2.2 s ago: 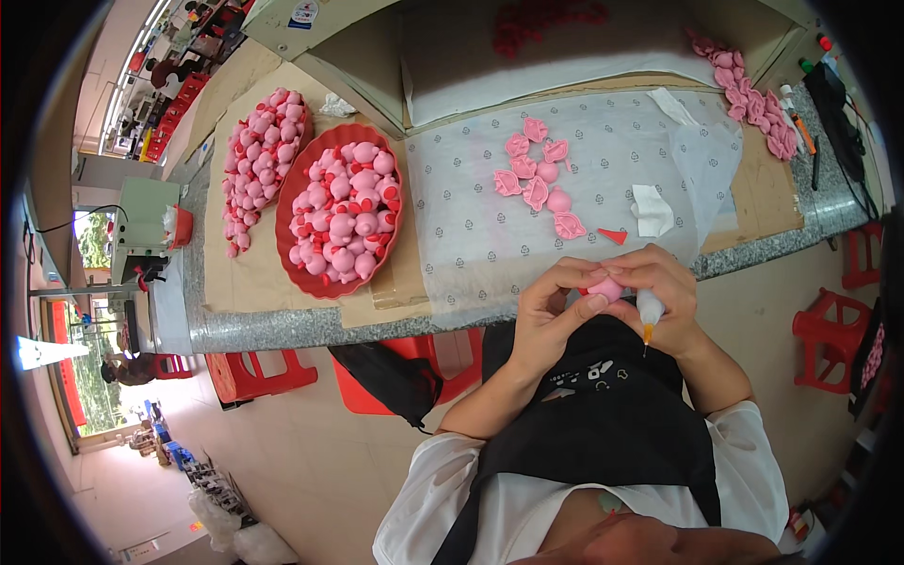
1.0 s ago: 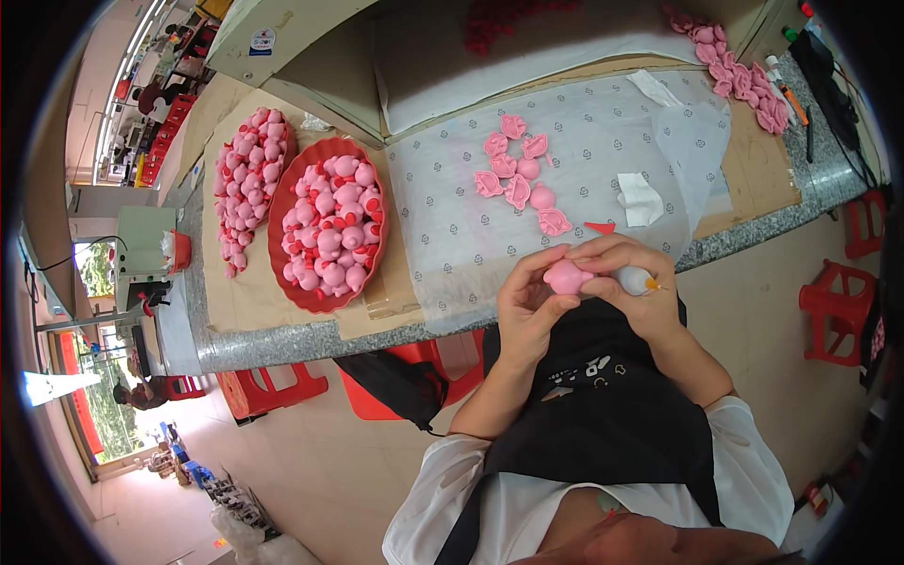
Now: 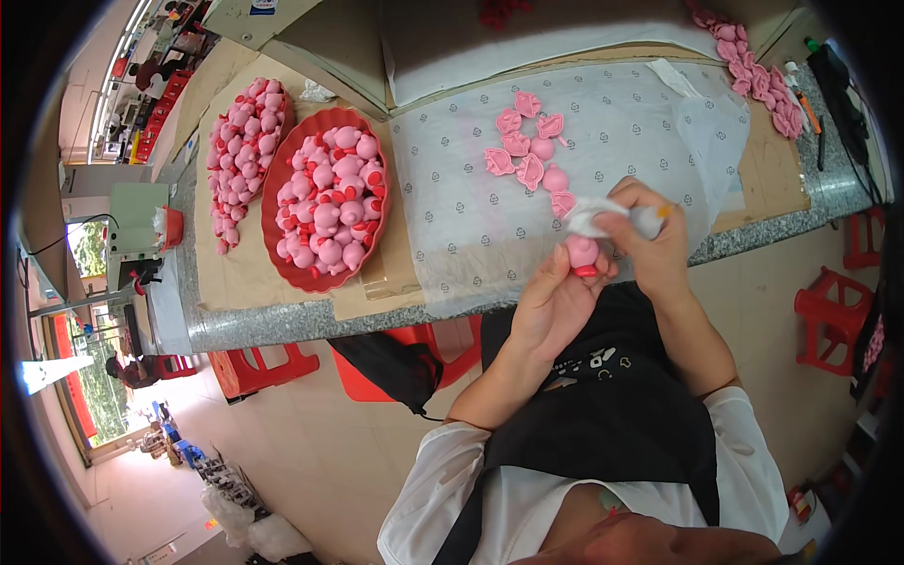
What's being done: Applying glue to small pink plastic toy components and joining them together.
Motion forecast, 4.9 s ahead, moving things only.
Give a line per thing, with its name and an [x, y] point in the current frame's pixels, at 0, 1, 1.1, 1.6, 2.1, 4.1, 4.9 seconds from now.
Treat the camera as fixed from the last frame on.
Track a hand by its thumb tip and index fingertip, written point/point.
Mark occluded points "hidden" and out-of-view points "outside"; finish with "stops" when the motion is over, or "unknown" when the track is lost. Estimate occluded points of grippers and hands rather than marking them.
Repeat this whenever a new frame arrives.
glue bottle with orange nozzle: [647, 220] [650, 310] [702, 249] [651, 271] [655, 271] [613, 26] [665, 220]
white tissue: [590, 216] [601, 286] [666, 218] [652, 202] stops
pink toy shell half: [499, 161] [499, 161] [499, 161] [499, 161] [499, 161] [484, 179] [604, 223]
left hand: [554, 250]/[589, 241] [588, 252]/[566, 225] [585, 252]/[561, 223] [586, 282]/[576, 246] [583, 288]/[574, 244] [493, 179]/[487, 164] [600, 234]/[598, 203]
right hand: [603, 225]/[607, 216] [608, 293]/[609, 267] [655, 237]/[662, 208] [595, 282]/[607, 252] [599, 285]/[611, 262] [606, 42]/[601, 24] [619, 224]/[619, 197]

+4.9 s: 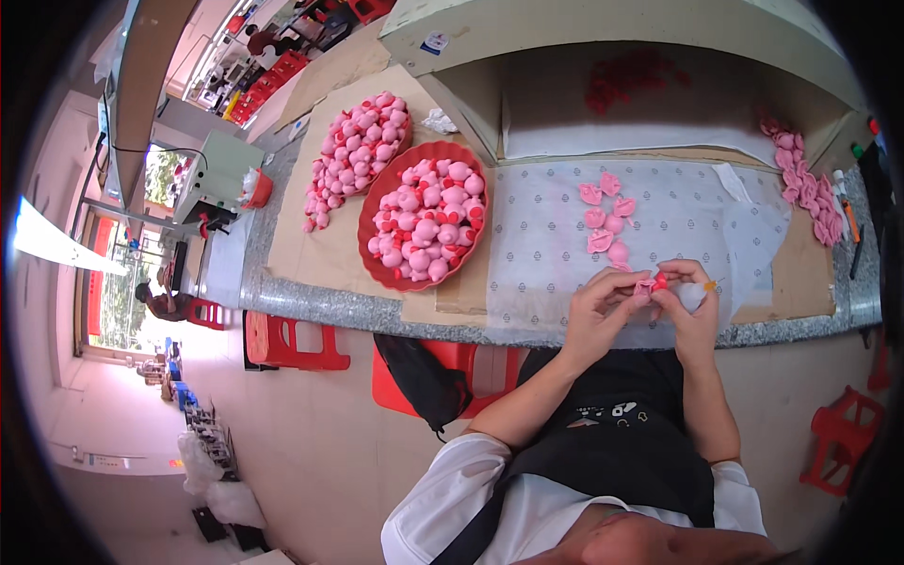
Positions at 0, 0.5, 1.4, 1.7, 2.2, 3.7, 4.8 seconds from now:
glue bottle with orange nozzle: [692, 294] [677, 306] [682, 313] [682, 308] [713, 312] [673, 369] [687, 353]
pink toy shell half: [643, 290] [631, 298] [636, 318] [639, 314] [623, 297] [639, 319] [640, 318]
red toy feet piece: [660, 282] [648, 295] [654, 314] [655, 315] [621, 315] [632, 335] [633, 335]
left hand: [638, 298]/[641, 272] [628, 304]/[633, 283] [640, 309]/[643, 297] [633, 341]/[641, 294] [596, 300]/[625, 276] [616, 318]/[647, 299] [616, 321]/[646, 297]
right hand: [654, 291]/[659, 270] [643, 308]/[646, 280] [645, 320]/[655, 311] [653, 316]/[658, 305] [706, 326]/[719, 293] [635, 392]/[684, 356] [646, 374]/[695, 337]

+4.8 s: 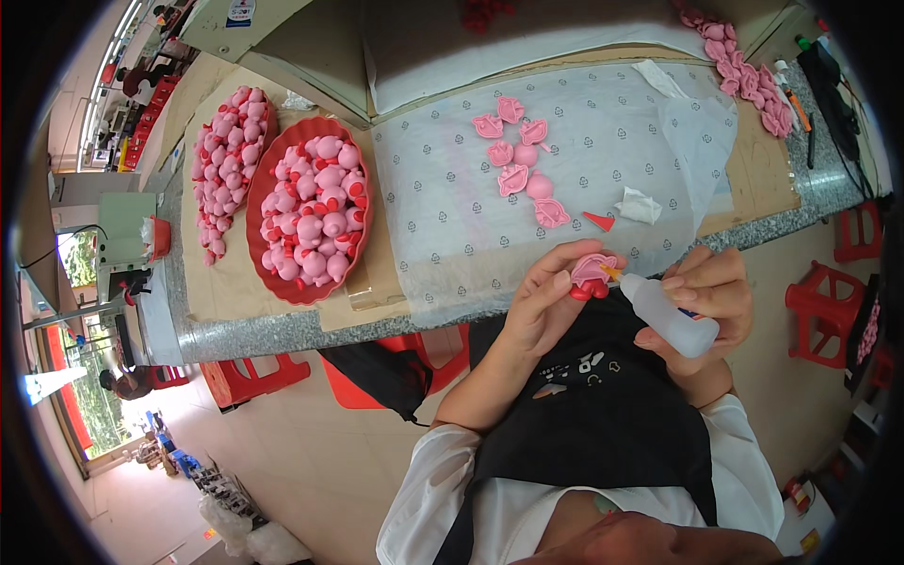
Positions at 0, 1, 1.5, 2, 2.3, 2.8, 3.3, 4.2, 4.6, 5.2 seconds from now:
glue bottle with orange nozzle: [668, 315] [679, 308] [665, 316] [666, 323] [659, 323] [683, 317] [669, 313] [679, 316] [660, 328] [651, 330]
pink toy shell half: [593, 268] [586, 261] [584, 258] [587, 260] [595, 265] [581, 253] [581, 254] [579, 251] [581, 253] [586, 255]
red toy feet piece: [589, 290] [588, 282] [589, 279] [589, 282] [594, 285] [585, 273] stops
left hand: [564, 279]/[594, 239] [555, 278]/[581, 231] [559, 276]/[579, 230] [559, 274]/[582, 229] [570, 278]/[592, 231] [551, 266]/[580, 226] [552, 266]/[580, 226] [553, 265]/[575, 219] [557, 268]/[577, 220] unknown
right hand: [618, 344]/[677, 298] [630, 332]/[691, 292] [623, 333]/[678, 303] [618, 349]/[680, 310] [614, 345]/[669, 307] [634, 345]/[694, 299] [622, 336]/[681, 295] [632, 341]/[689, 299] [615, 356]/[672, 312] [608, 358]/[664, 314]

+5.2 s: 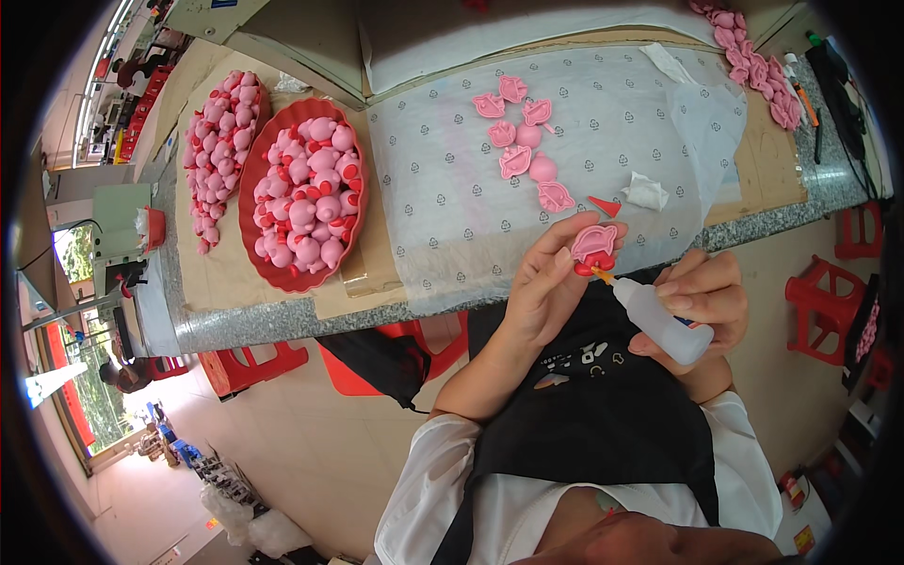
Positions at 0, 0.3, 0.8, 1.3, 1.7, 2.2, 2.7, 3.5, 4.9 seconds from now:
glue bottle with orange nozzle: [661, 321] [667, 317] [657, 312] [803, 161] [783, 123] [791, 117] [681, 238] [670, 244] [645, 287]
pink toy shell half: [592, 240] [595, 240] [596, 243] [513, 211] [560, 201] [576, 196] [604, 233] hidden hidden
red toy feet piece: [594, 261] [595, 262] [596, 264] [521, 232] [566, 221] [582, 218] [604, 248] [609, 272] hidden
pink toy shell half: hidden hidden hidden hidden hidden hidden [617, 228] [620, 246] [591, 266]
right hand: [615, 350]/[676, 305] [621, 349]/[680, 304] [615, 342]/[674, 298] [790, 162]/[799, 150] [776, 120]/[781, 106] [775, 121]/[779, 101] [627, 253]/[625, 214] [626, 278]/[616, 231] [588, 291]/[603, 252]

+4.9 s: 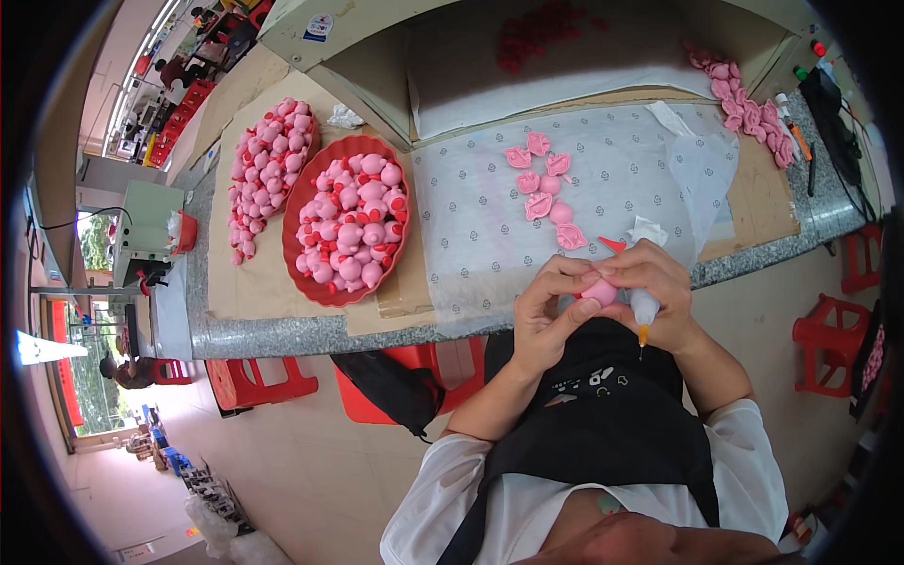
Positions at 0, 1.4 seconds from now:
glue bottle with orange nozzle: [644, 307] [677, 244]
pink toy shell half: [599, 291] [565, 263]
left hand: [595, 307]/[589, 284] [556, 267]/[572, 245]
right hand: [596, 312]/[608, 278] [644, 248]/[639, 221]

